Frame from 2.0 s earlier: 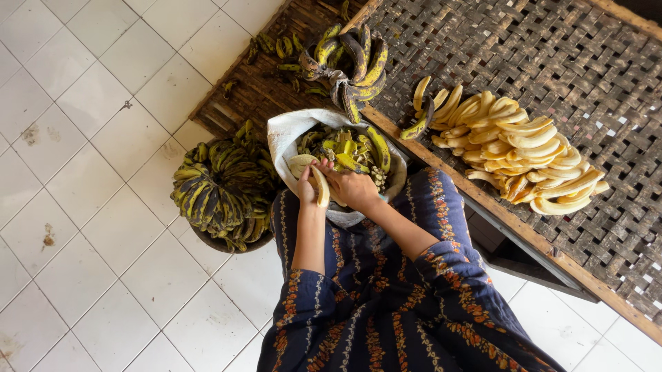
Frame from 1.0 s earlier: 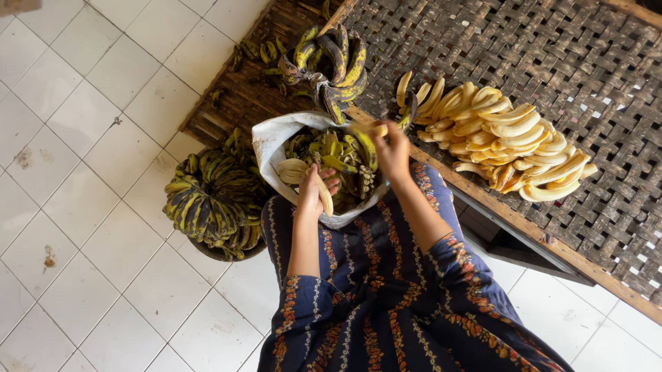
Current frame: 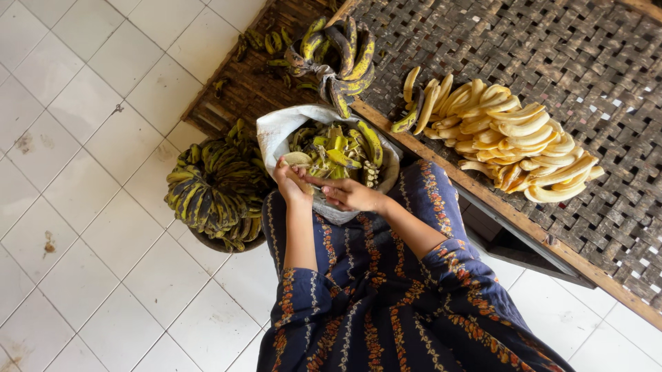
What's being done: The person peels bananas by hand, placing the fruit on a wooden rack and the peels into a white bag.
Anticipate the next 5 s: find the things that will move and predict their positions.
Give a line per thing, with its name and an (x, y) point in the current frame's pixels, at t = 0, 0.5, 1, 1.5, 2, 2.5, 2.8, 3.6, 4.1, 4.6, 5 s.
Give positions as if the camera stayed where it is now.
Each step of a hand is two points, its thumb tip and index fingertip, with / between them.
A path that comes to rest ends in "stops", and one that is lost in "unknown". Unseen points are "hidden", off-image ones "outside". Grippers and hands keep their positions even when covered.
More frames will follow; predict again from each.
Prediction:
knife with teal handle: (316, 183) (311, 189) (312, 189) (363, 168) (380, 137) (401, 142) (412, 144) (343, 160) (382, 174) (329, 160) (327, 170)
peeled banana: (300, 181) (297, 183) (303, 189) (329, 182) (368, 128) (437, 112) stops
small dark-spotted banana: (408, 118) (408, 118) (408, 118) (408, 118) (408, 118) (414, 114) (409, 111) (329, 158) (322, 159) (298, 158) (302, 160)
left hand: (281, 162)/(284, 156) (276, 172)/(283, 168) (289, 171)/(296, 170) (321, 164)/(329, 158) (316, 163)/(312, 157) (324, 171)/(313, 148) (333, 162)/(327, 148) (333, 169)/(323, 155) (332, 160)/(331, 150) (303, 156)/(301, 152) (305, 157)/(305, 159)
right hand: (323, 191)/(307, 178) (319, 197)/(306, 184) (315, 195)/(305, 182) (338, 161)/(332, 138) (370, 133)/(373, 132) (403, 130)/(401, 111) (390, 128)/(393, 118) (336, 169)/(340, 138) (371, 137)/(366, 148) (331, 175)/(322, 147) (329, 183)/(315, 163)

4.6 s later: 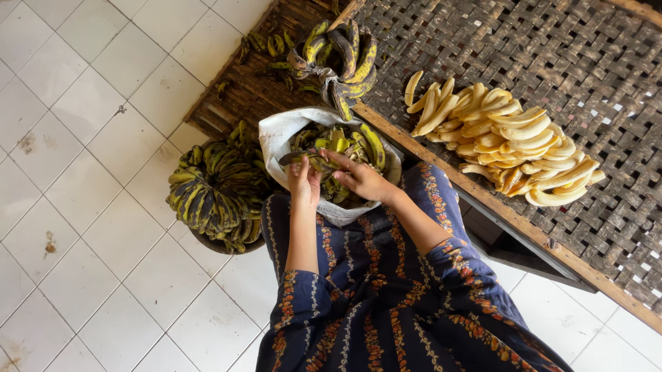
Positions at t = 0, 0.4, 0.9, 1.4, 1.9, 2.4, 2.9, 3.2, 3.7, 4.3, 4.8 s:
knife with teal handle: (331, 160) (329, 171) (393, 124) (334, 165) (347, 156) (373, 152) (314, 188) (311, 192) (314, 187) (357, 176) (339, 166)
small dark-spotted banana: (300, 158) (304, 161) (334, 178) (327, 168) (334, 176) (327, 184) (304, 178) (301, 180) (304, 185) (321, 177) (330, 166)
left hand: (305, 156)/(303, 153) (306, 157)/(307, 160) (334, 178)/(343, 166) (310, 160)/(330, 154) (334, 176)/(329, 154) (329, 173)/(331, 160) (287, 164)/(294, 158) (287, 174)/(296, 170) (297, 171)/(300, 175) (310, 170)/(319, 162) (313, 160)/(317, 152)
right hand: (332, 176)/(324, 147) (330, 183)/(317, 163) (390, 133)/(393, 115) (332, 172)/(339, 164) (342, 163)/(342, 170) (368, 145)/(360, 157) (320, 194)/(309, 182) (316, 198)/(308, 185) (316, 193)/(306, 176) (339, 171)/(322, 151) (330, 169)/(333, 159)

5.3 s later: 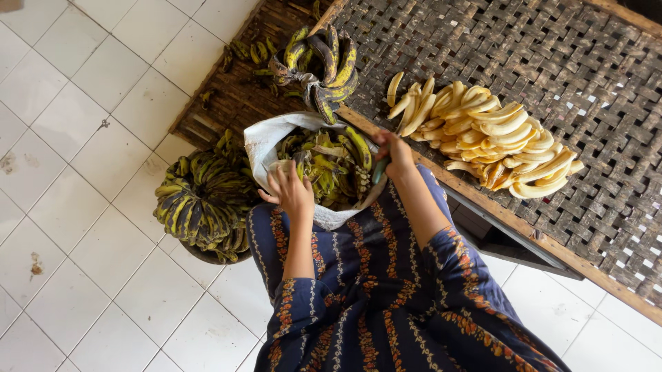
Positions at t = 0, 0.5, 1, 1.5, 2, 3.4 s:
knife with teal handle: (381, 163) (371, 167) (361, 172) (348, 178) (331, 194) (380, 155)
small dark-spotted banana: (350, 137) (386, 104) stops
yellow-green unpeeled banana: (360, 147) (360, 147) (357, 147) (342, 184) (329, 208) (300, 189)
blackened unpeeled banana: hidden hidden hidden (329, 187) (324, 203) (386, 132)
left hand: (305, 179)/(293, 162) (328, 187)/(333, 167) (294, 175)/(281, 165) (312, 168)/(329, 175) (315, 178)/(316, 172) (313, 180)/(314, 185)
right hand: (387, 131)/(381, 131) (351, 172)/(366, 161) (350, 174)/(358, 166) (341, 191)/(329, 177) (334, 216)/(321, 204) (398, 122)/(378, 115)

